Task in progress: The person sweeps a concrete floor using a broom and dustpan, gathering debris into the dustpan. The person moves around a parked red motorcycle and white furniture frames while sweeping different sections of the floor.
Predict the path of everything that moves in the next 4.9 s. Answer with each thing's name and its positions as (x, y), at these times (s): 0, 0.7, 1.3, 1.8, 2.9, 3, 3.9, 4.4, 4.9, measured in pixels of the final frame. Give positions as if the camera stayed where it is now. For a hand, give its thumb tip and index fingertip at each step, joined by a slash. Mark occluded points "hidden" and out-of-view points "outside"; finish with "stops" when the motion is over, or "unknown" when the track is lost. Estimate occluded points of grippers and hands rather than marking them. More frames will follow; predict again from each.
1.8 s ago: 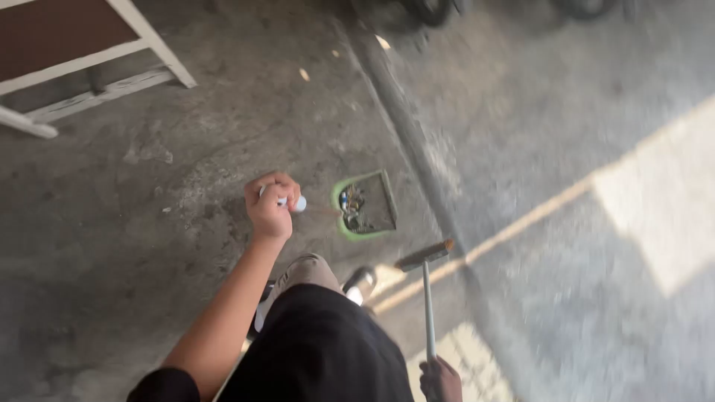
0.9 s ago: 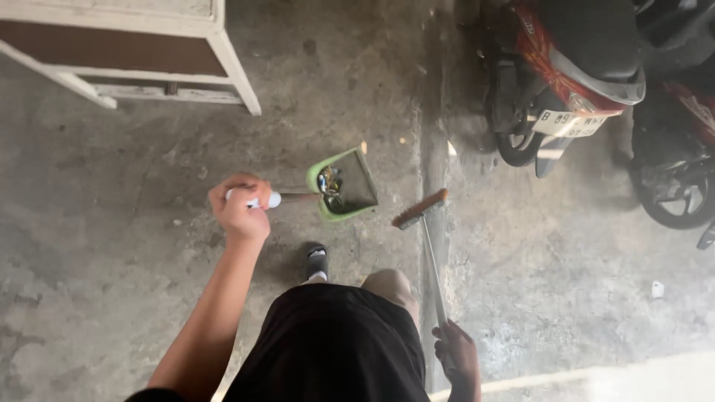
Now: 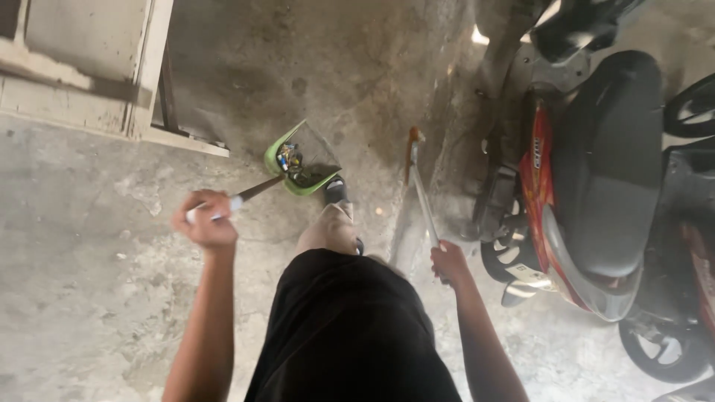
green long-handled dustpan: (298, 162) (306, 72) (284, 77) (250, 98) (233, 101) (233, 101) (280, 80) outside outside
broom with orange bristles: (421, 192) (377, 138) (404, 120) (339, 129) (360, 98) (359, 91) (421, 44) outside outside
left hand: (213, 198)/(214, 210) (281, 75)/(284, 81) (273, 105)/(275, 106) (251, 108)/(255, 110) (238, 120)/(241, 120) (236, 117)/(241, 118) (230, 96)/(240, 98) outside outside
right hand: (433, 251)/(433, 242) (391, 187)/(386, 185) (415, 173)/(415, 165) (392, 174)/(385, 166) (383, 154)/(380, 153) (368, 151)/(369, 141) (448, 97)/(449, 88) outside outside

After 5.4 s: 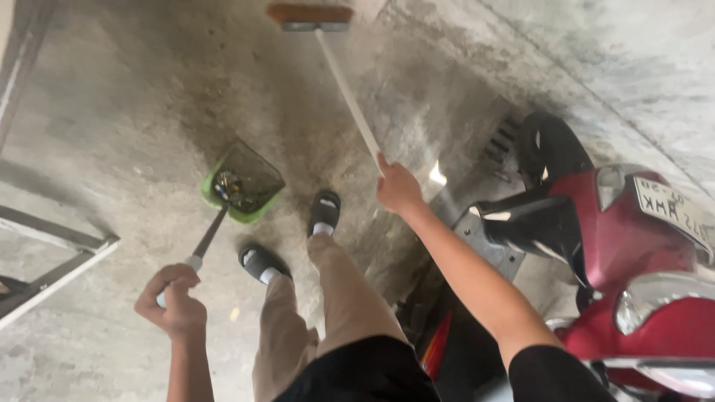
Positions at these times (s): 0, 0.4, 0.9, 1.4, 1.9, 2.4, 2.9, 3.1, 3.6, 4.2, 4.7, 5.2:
green long-handled dustpan: (239, 185) (229, 191) (204, 210) (175, 210) (146, 218) (89, 221) (59, 230) (49, 237) (5, 265) outside outside outside
broom with orange bristles: (342, 80) (283, 53) (341, 177) (358, 151) (336, 192) (256, 202) (275, 204) (239, 212) (199, 226) (170, 139) (142, 151) (139, 227)
left hand: (180, 282)/(193, 278) (185, 292)/(194, 287) (159, 296)/(166, 293) (178, 257)/(184, 254) (136, 249)/(146, 243) (109, 243)/(118, 238) (64, 259)/(74, 256) (52, 268)/(60, 264) (7, 295)/(19, 289) outside outside outside
right hand: (380, 181)/(381, 153) (349, 109)/(337, 86) (393, 257)/(395, 236) (353, 219)/(357, 218) (363, 263)/(359, 261) (278, 261)/(281, 253) (277, 274)/(289, 262) (239, 282)/(250, 273) (245, 303)/(247, 281) (224, 199)/(233, 188) (231, 185)/(231, 163) (206, 253)/(206, 241)

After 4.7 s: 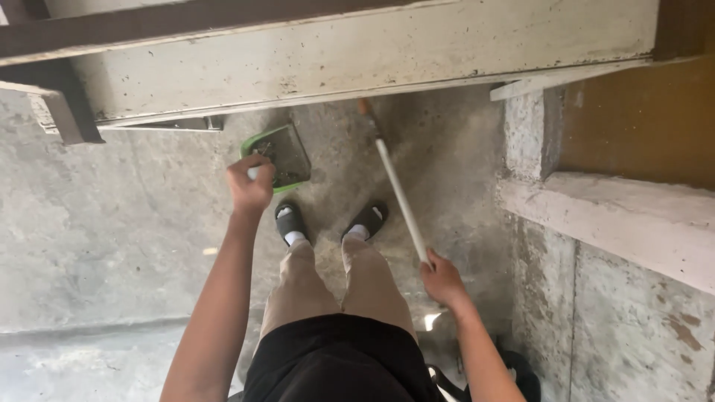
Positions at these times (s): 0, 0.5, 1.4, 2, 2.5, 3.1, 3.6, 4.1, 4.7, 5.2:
green long-handled dustpan: (276, 157) (236, 156) (133, 187) (108, 190) (122, 189) (130, 199) (67, 208) (50, 215) (227, 214) (418, 223)
broom with orange bristles: (394, 184) (317, 193) (264, 169) (299, 180) (241, 208) (351, 164) (249, 159) (205, 214) (384, 282) (453, 271)
left hand: (267, 165)/(270, 162) (234, 180)/(237, 178) (109, 208)/(121, 207) (92, 225)/(101, 223) (114, 216)/(121, 212) (57, 244)/(75, 243) (55, 242)/(64, 240) (54, 242)/(63, 239) (134, 240)/(148, 242) (313, 234)/(321, 232)
right hand: (423, 263)/(428, 247) (338, 255)/(340, 244) (292, 218)/(295, 218) (309, 237)/(318, 235) (278, 271)/(282, 256) (361, 225)/(370, 206) (264, 216)/(272, 202) (259, 278)/(263, 256) (362, 349)/(369, 336) (415, 360)/(433, 342)

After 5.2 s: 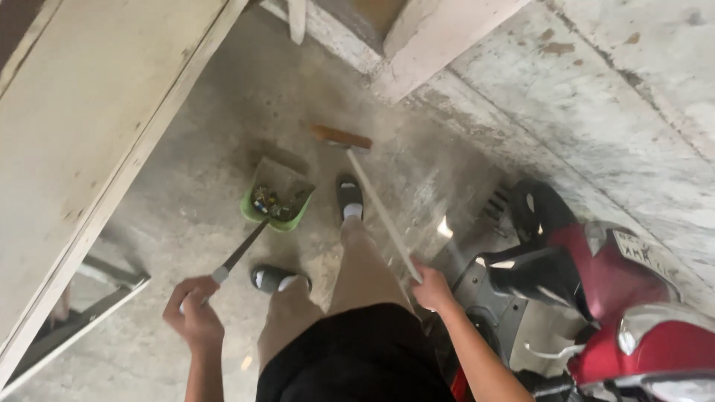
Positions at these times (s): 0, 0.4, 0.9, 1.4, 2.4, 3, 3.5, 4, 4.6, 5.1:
green long-handled dustpan: (276, 198) (300, 143) (283, 147) (282, 155) (204, 194) (186, 233) (229, 235) (334, 177) (347, 169) (335, 185)
broom with orange bristles: (371, 194) (298, 60) (301, 78) (344, 98) (338, 111) (287, 225) (409, 197) (431, 141) (443, 135) (371, 180)
left hand: (198, 292)/(208, 283) (256, 253)/(256, 255) (254, 271)/(259, 272) (260, 270)/(265, 262) (230, 236)/(232, 234) (158, 250)/(168, 249) (166, 300)/(181, 296) (328, 205)/(327, 203) (369, 186)/(367, 186) (357, 201)/(354, 200)
right hand: (413, 281)/(413, 255) (354, 125)/(347, 109) (345, 130)/(338, 108) (401, 158)/(396, 141) (361, 161)/(369, 158) (352, 264)/(343, 249) (430, 256)/(423, 253) (438, 191)/(440, 193) (480, 165)/(473, 170) (433, 195)/(419, 191)

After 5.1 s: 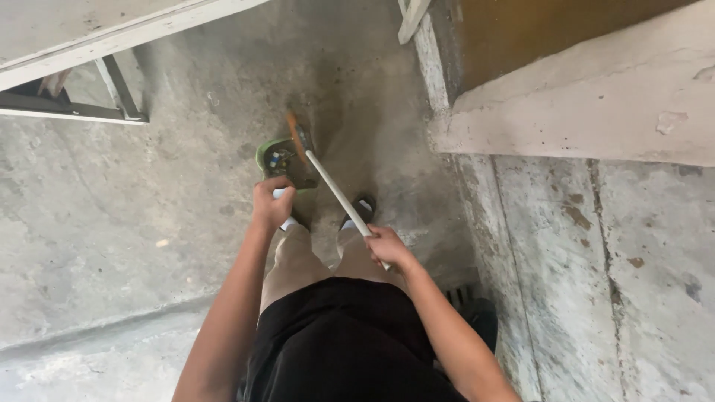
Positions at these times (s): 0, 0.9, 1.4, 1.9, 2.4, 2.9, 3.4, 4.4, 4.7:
green long-handled dustpan: (284, 163) (211, 158) (131, 149) (120, 151) (114, 154) (164, 143) (198, 143) (23, 386) outside
broom with orange bristles: (332, 186) (284, 198) (305, 184) (257, 177) (223, 197) (360, 118) (285, 156) (189, 201) (179, 228)
left hand: (289, 190)/(290, 188) (186, 187)/(192, 186) (141, 183)/(147, 181) (118, 183)/(124, 181) (118, 186)/(126, 183) (147, 180)/(153, 181) (216, 159)/(221, 159) outside outside
right hand: (367, 238)/(363, 227) (308, 260)/(311, 243) (289, 232)/(299, 227) (269, 245)/(277, 229) (261, 244)/(259, 237) (370, 175)/(380, 166) (342, 184)/(335, 181) (219, 208)/(225, 205) (208, 249)/(215, 251)

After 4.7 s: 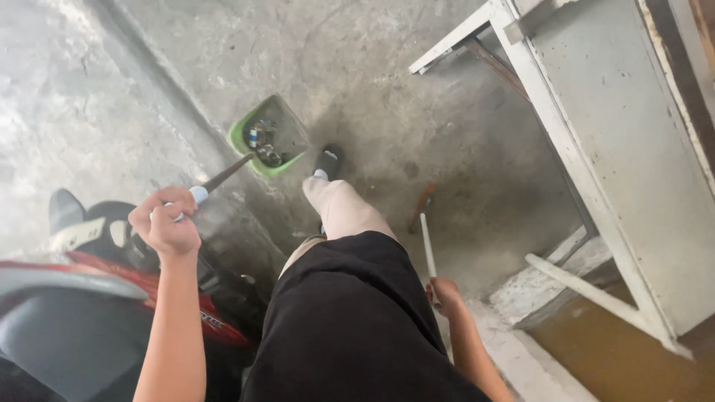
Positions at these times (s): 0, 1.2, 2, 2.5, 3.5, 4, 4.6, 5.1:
green long-handled dustpan: (267, 138) (348, 37) (318, 4) outside outside outside outside outside
broom with orange bristles: (427, 237) (326, 128) (316, 112) (375, 65) outside outside outside outside
left hand: (169, 210)/(182, 215) (317, 38)/(318, 41) outside outside outside outside outside outside
right hand: (430, 277)/(428, 281) (279, 176)/(288, 172) (275, 166)/(280, 162) (334, 110)/(330, 110) outside outside outside outside

